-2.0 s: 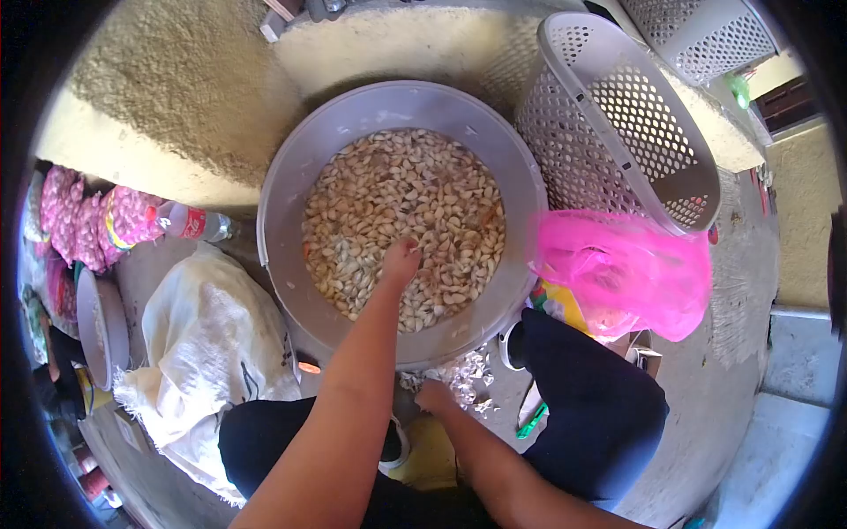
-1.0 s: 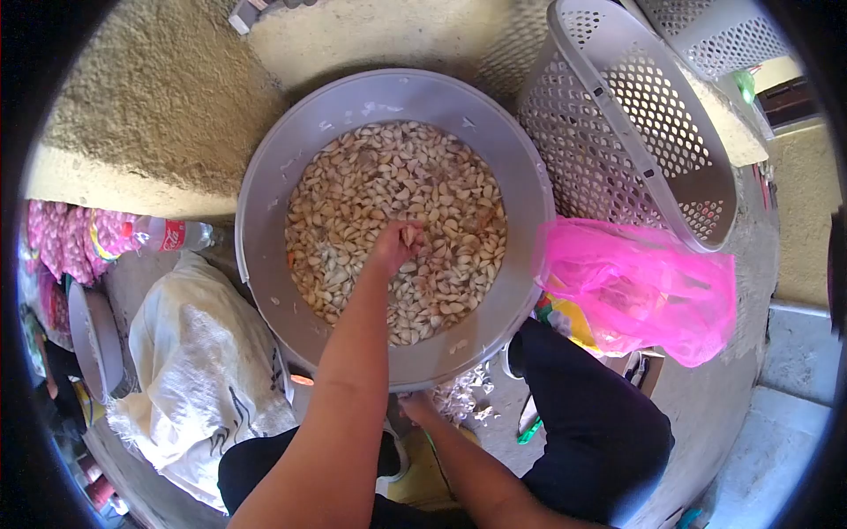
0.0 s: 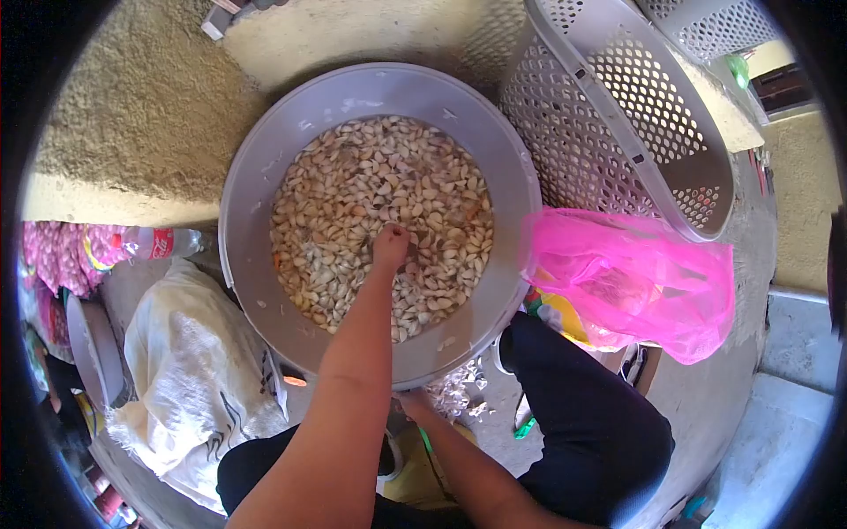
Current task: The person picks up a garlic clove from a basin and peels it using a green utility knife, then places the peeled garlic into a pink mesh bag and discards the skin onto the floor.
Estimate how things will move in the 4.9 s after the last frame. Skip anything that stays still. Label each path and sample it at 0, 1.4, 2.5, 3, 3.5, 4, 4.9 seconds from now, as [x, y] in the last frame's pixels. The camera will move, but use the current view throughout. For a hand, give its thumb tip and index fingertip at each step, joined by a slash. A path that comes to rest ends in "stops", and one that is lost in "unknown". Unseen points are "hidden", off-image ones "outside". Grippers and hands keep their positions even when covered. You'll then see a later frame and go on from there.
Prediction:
green utility knife: [425, 438] hidden [487, 468] [500, 377] [484, 430] [402, 357] [456, 313]
garlic clove: hidden hidden [256, 420] [201, 370] [291, 315] [303, 361] [292, 315]
handful of garlic cloves: hidden [400, 262] [248, 461] [202, 417] [253, 370] [271, 401] [245, 400]
left hand: [409, 234]/[405, 234] [406, 229]/[416, 233] [183, 422]/[248, 373] [145, 356]/[181, 344] [212, 287]/[271, 276] [240, 327]/[299, 331] [233, 350]/[278, 308]
right hand: [391, 389]/[397, 388] [410, 431]/[416, 428] [336, 440]/[354, 350] [393, 321]/[399, 312] [365, 395]/[385, 337] [298, 435]/[365, 329] [350, 327]/[394, 254]

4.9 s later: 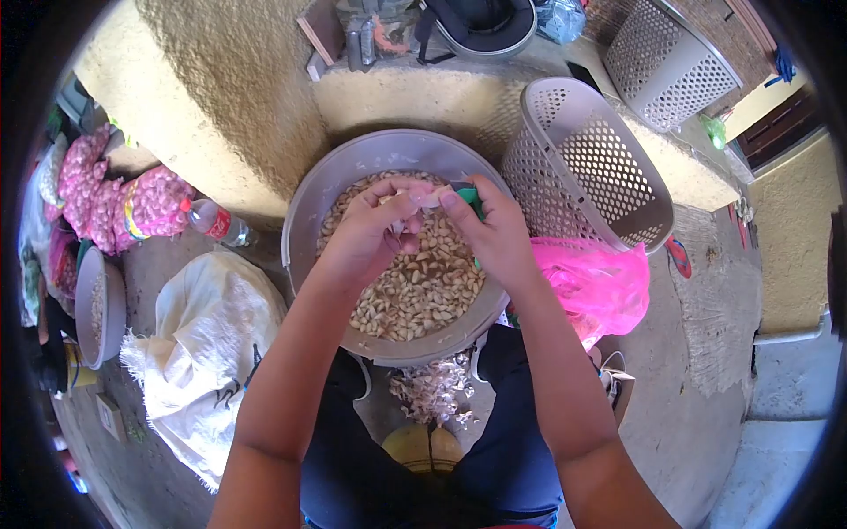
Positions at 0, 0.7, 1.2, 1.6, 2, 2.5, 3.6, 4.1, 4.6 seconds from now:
green utility knife: [470, 209] [449, 207] [453, 217] [452, 219] [451, 219] [447, 216] [470, 258] stops
garlic clove: [426, 197] [416, 214] [418, 221] [418, 225] [420, 223] [428, 198] [436, 210] [441, 217] [433, 222]
handful of garlic cloves: [397, 222] [398, 234] [393, 221] [392, 222] [392, 222] [396, 202] [407, 199] [421, 218] [396, 213]
left hand: [418, 192]/[425, 192] [410, 194]/[417, 199] [410, 205]/[413, 199] [412, 212]/[413, 205] [416, 208]/[414, 202] [410, 192]/[415, 187] [439, 207]/[435, 196] [440, 222]/[435, 206] [424, 216]/[428, 212]
right hand: [444, 201]/[452, 196] [426, 210]/[442, 201] [425, 224]/[447, 217] [427, 225]/[447, 222] [428, 219]/[443, 220] [426, 212]/[437, 221] [440, 218]/[439, 218] [448, 226]/[459, 227] [442, 228]/[447, 226]

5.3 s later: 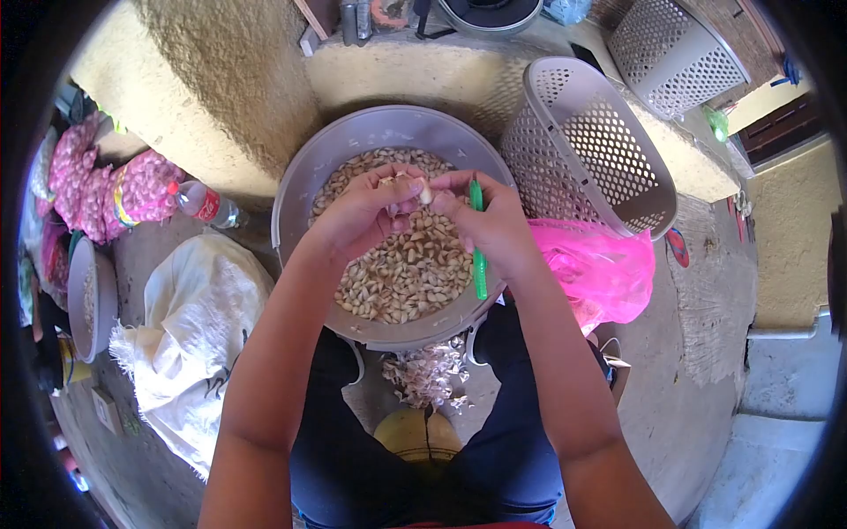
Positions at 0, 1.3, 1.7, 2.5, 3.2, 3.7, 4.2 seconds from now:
green utility knife: [478, 238] [487, 232] [505, 223] [424, 325] [480, 233] [477, 240] [474, 245]
garlic clove: [423, 192] [417, 174] [395, 159] [416, 173] [449, 184] [442, 194] [441, 198]
handful of garlic cloves: [393, 185] [400, 190] [378, 177] [377, 172] [401, 184] stops
piece of garlic skin: hidden [446, 183] [478, 155] hidden hidden hidden hidden
left hand: [417, 182]/[423, 178] [412, 169]/[416, 166] [388, 159]/[397, 154] [408, 180]/[415, 157] [437, 195]/[433, 182] [431, 198]/[428, 193] [430, 199]/[427, 192]
right hand: [436, 201]/[440, 201] [462, 182]/[461, 183] [499, 165]/[497, 160] [430, 340]/[427, 326] [447, 191]/[451, 178] [447, 194]/[445, 185] [449, 190]/[443, 189]

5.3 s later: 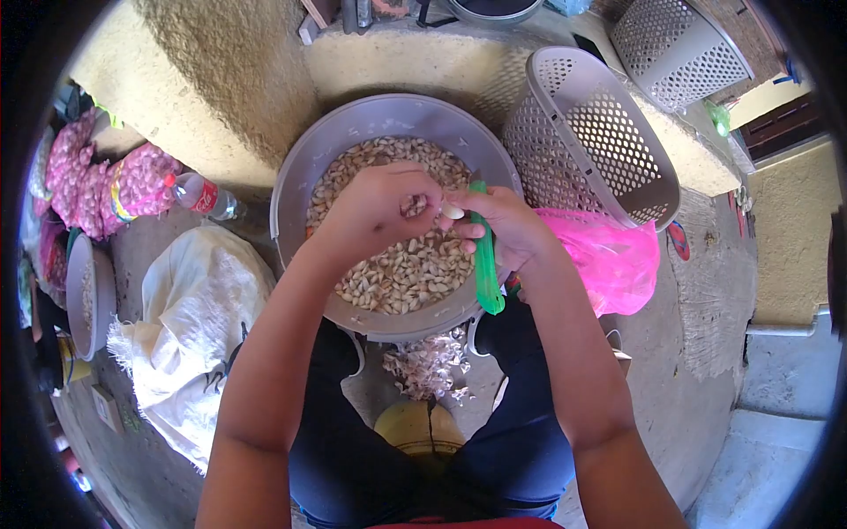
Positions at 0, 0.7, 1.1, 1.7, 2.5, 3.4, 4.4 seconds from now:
green utility knife: [484, 247] [485, 242] [486, 237] [485, 243] [490, 239] [507, 245] [481, 227]
garlic clove: [451, 210] [448, 203] [442, 197] [443, 209] [445, 213] [468, 222] [438, 184]
handful of garlic cloves: [413, 205] [398, 182] [403, 189] [409, 200] [409, 200] [396, 199] [422, 216]
left hand: [428, 214]/[434, 203] [434, 193]/[428, 189] [433, 203]/[429, 193] [423, 209]/[427, 198] [439, 218]/[448, 199] [419, 221]/[416, 216] [431, 172]/[447, 195]
right hand: [451, 196]/[443, 207] [448, 193]/[444, 201] [443, 201]/[444, 202] [450, 202]/[444, 200] [448, 215]/[449, 218] [476, 243]/[460, 214] [436, 207]/[435, 177]

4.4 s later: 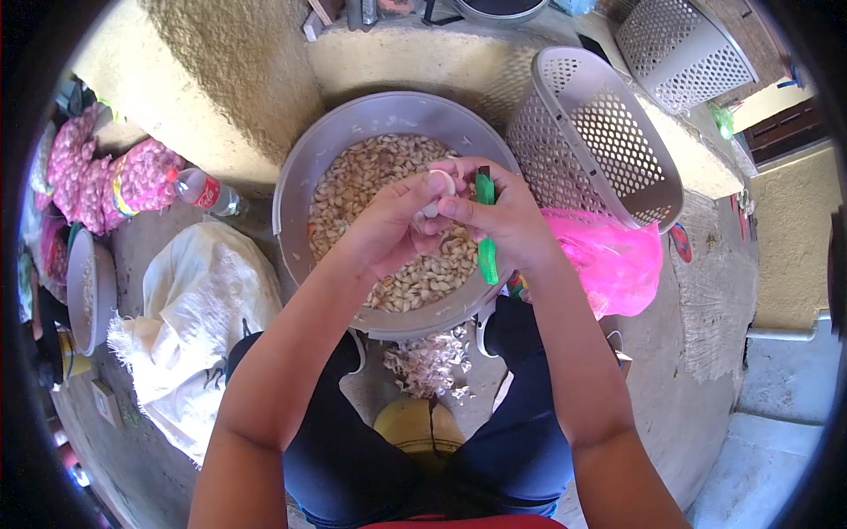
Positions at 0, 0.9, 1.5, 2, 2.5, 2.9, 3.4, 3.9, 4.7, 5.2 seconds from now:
green utility knife: [486, 226] [460, 238] [462, 244] [462, 239] [454, 241] [451, 245] [450, 251] [471, 341] [481, 257] [512, 258]
garlic clove: [443, 183] [421, 246] [416, 257] [408, 242] [412, 253] [411, 247] [413, 208] [410, 173] [439, 207] [463, 226]
handful of garlic cloves: [426, 214] [402, 224] [399, 227] [388, 218] [393, 225] [390, 221] hidden hidden hidden hidden
left hand: [436, 170]/[452, 193] [423, 258]/[421, 250] [423, 267]/[415, 260] [409, 251]/[405, 247] [413, 273]/[403, 255] [416, 257]/[409, 251] [406, 204]/[410, 217] [407, 174]/[425, 170] [445, 223]/[447, 211] [448, 221]/[444, 203]
right hand: [441, 205]/[439, 175] [432, 257]/[445, 235] [432, 260]/[442, 242] [430, 257]/[446, 246] [428, 262]/[441, 242] [420, 263]/[430, 250] [422, 265]/[439, 256] [429, 381]/[427, 365] [450, 204]/[445, 214] [465, 231]/[470, 239]

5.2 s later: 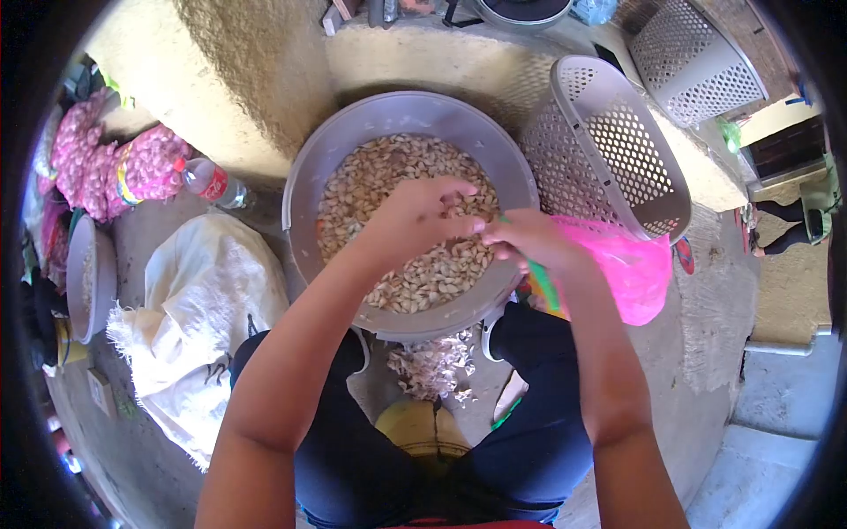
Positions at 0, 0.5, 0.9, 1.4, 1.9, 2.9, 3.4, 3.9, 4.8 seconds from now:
green utility knife: [532, 264] [568, 229] [519, 228] [519, 244] [523, 208] [507, 213] [508, 211] [507, 215] [499, 209]
handful of garlic cloves: hidden [441, 206] [433, 193] [443, 192] [453, 216] [436, 225] [436, 227] [435, 220] [434, 208]
garlic clove: hidden [461, 195] [466, 189] [474, 198] [490, 195] [483, 208] [483, 207] [481, 200] [463, 171]
left hand: [473, 225]/[469, 207] [453, 185]/[474, 189] [460, 186]/[463, 174] [473, 213]/[471, 189] [474, 181]/[481, 189] [474, 201]/[479, 207] [472, 202]/[484, 208] [470, 199]/[483, 203] [445, 163]/[459, 174]
right hand: [487, 236]/[490, 244] [570, 157]/[553, 157] [486, 193]/[486, 178] [479, 194]/[483, 191] [486, 199]/[496, 181] [466, 235]/[492, 219] [468, 234]/[495, 217] [468, 223]/[490, 222] [460, 219]/[494, 218]

